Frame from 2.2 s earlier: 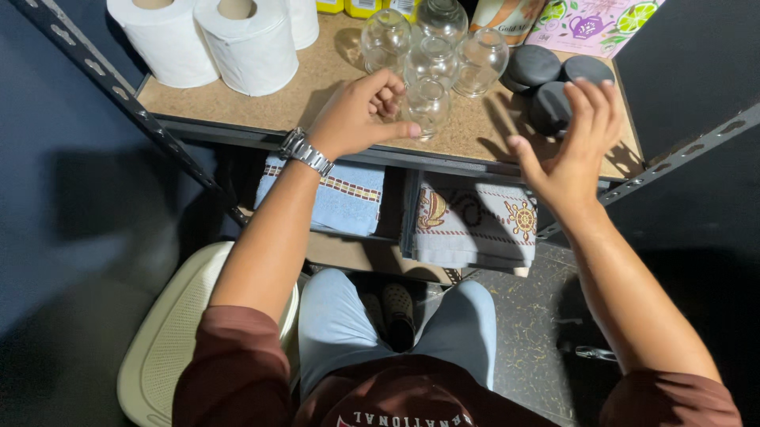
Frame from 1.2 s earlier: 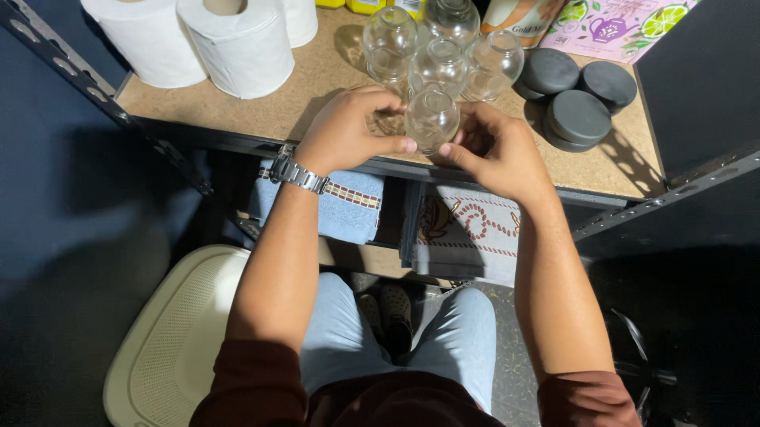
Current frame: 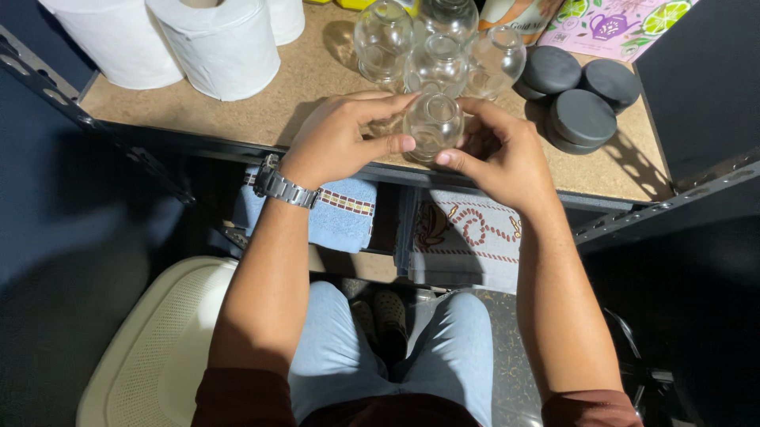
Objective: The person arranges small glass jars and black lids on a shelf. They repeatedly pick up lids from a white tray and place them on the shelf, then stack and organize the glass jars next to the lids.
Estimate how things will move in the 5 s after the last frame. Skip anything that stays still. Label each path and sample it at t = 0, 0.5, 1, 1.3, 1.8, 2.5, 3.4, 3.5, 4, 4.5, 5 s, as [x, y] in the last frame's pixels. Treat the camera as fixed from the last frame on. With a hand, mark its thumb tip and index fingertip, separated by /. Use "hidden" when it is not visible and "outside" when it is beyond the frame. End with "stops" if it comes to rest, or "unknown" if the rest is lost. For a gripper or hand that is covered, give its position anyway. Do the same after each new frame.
small round glass jar: [432, 126] [432, 125] [432, 120] [433, 120] [432, 122] [433, 122] [435, 122] [436, 123] [433, 113] [378, 190] [230, 352]
left hand: [420, 142]/[420, 95] [420, 152]/[411, 107] [430, 156]/[410, 104] [428, 155]/[412, 102] [431, 158]/[414, 100] [425, 150]/[415, 105] [428, 150]/[416, 108] [427, 155]/[415, 109] [421, 161]/[405, 126] [387, 239]/[357, 160] [252, 372]/[226, 338]
right hand: [437, 158]/[452, 109] [438, 154]/[454, 114] [438, 152]/[451, 115] [438, 153]/[452, 113] [434, 153]/[453, 111] [437, 151]/[452, 112] [426, 162]/[461, 153] [426, 162]/[460, 152] [426, 157]/[458, 130] [373, 226]/[386, 177] [250, 366]/[250, 333]

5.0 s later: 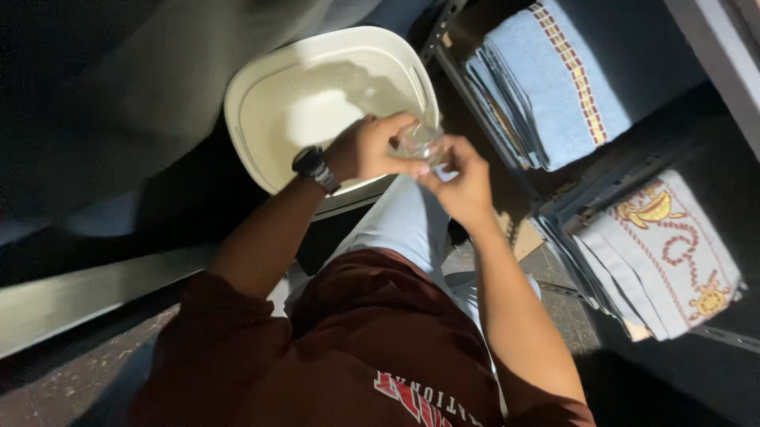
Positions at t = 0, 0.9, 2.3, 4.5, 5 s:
small round glass jar: [419, 144] [356, 106] hidden hidden hidden
small round glass jar: outside outside outside [578, 89] [397, 88]
left hand: [428, 175]/[423, 129] [366, 118]/[346, 98] outside [568, 77]/[543, 68] [393, 99]/[396, 59]
right hand: [413, 169]/[437, 146] [378, 209]/[387, 167] outside unknown

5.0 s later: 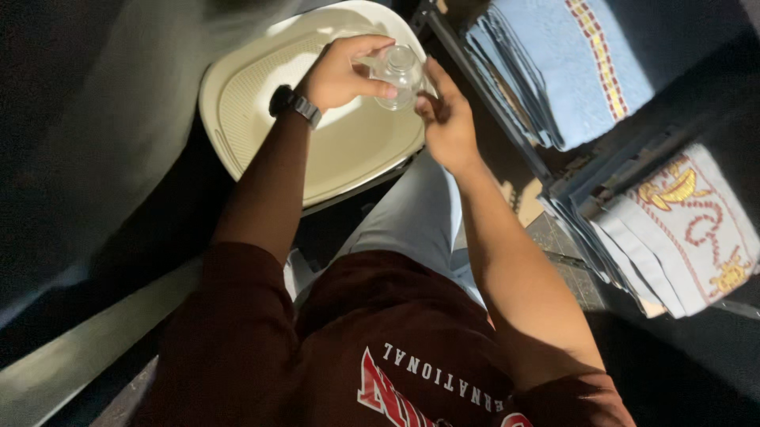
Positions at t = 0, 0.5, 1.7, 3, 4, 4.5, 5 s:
small round glass jar: [398, 75] [354, 56] [357, 65] stops
left hand: [395, 92]/[394, 43] [366, 69]/[341, 39] [370, 90]/[338, 56] [366, 93]/[320, 35] outside outside outside
right hand: [416, 102]/[424, 65] [380, 159]/[379, 145] [380, 157]/[380, 144] [444, 131]/[452, 113] outside outside outside

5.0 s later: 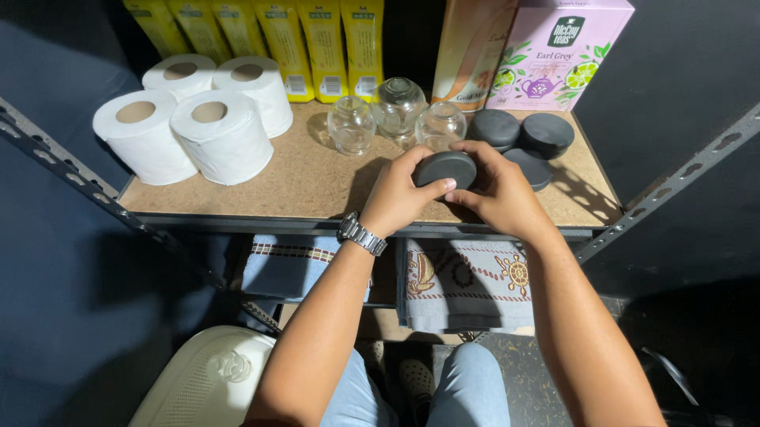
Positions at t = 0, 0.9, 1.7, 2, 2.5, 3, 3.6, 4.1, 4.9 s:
round black lid: [445, 172] [452, 171] [253, 350] [227, 407] [261, 402] [269, 389] [264, 385] stops
left hand: [449, 184]/[440, 166] [445, 170]/[435, 152] [229, 364]/[219, 348] [204, 417]/[198, 412] [246, 407]/[241, 408] [258, 394]/[253, 396] [254, 398]/[246, 399] [236, 362]/[234, 364] [469, 199]/[460, 190]
right hand: [447, 199]/[450, 147] [455, 186]/[464, 140] [262, 341]/[254, 320] [234, 414]/[231, 388] outside outside outside [275, 400]/[282, 374] [507, 176]/[548, 166]

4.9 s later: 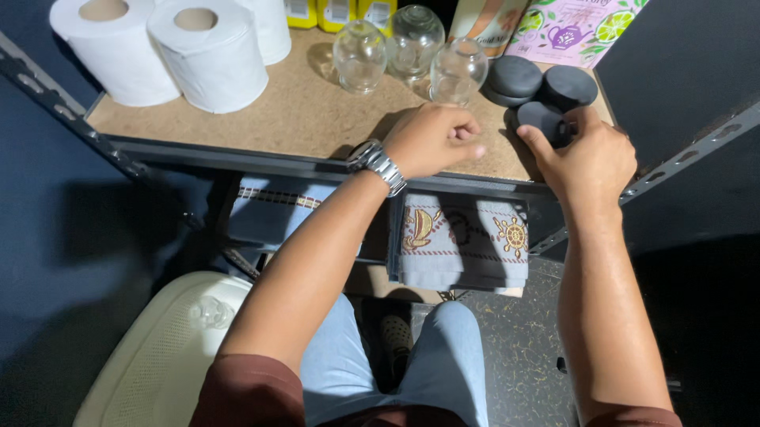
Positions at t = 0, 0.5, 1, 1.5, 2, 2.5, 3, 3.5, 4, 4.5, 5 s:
round black lid: [540, 123] [529, 116] [479, 113] [478, 112] [446, 175] [253, 341] [234, 346] [243, 331] [244, 329] [241, 329] [247, 322]
left hand: [485, 147]/[475, 136] [478, 149]/[480, 101] [468, 134]/[469, 99] [459, 126]/[465, 99] [415, 189]/[406, 145] [243, 346]/[239, 333] [228, 349]/[224, 350] [240, 332]/[236, 339] [242, 336]/[238, 343] [238, 337]/[236, 344] [235, 327]/[231, 322]
right hand: [524, 127]/[568, 121] [514, 143]/[559, 78] [480, 119]/[492, 86] [482, 114]/[488, 92] [455, 194]/[477, 165] [259, 346]/[262, 328] [256, 381]/[247, 355] [258, 377]/[244, 360] [255, 378]/[240, 359] [250, 376]/[239, 359] [257, 376]/[243, 347]

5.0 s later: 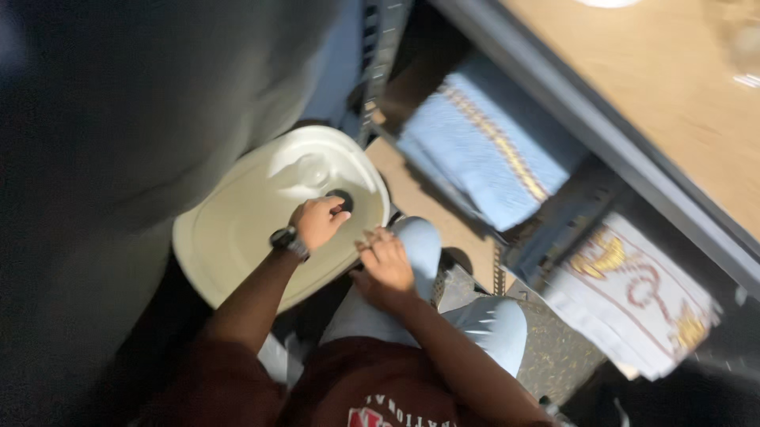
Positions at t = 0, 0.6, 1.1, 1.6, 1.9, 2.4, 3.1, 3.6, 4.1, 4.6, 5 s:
left hand: [346, 215]/[342, 207] outside outside outside outside outside outside outside outside outside outside
right hand: [351, 275]/[355, 244] outside outside outside outside outside outside outside outside outside outside

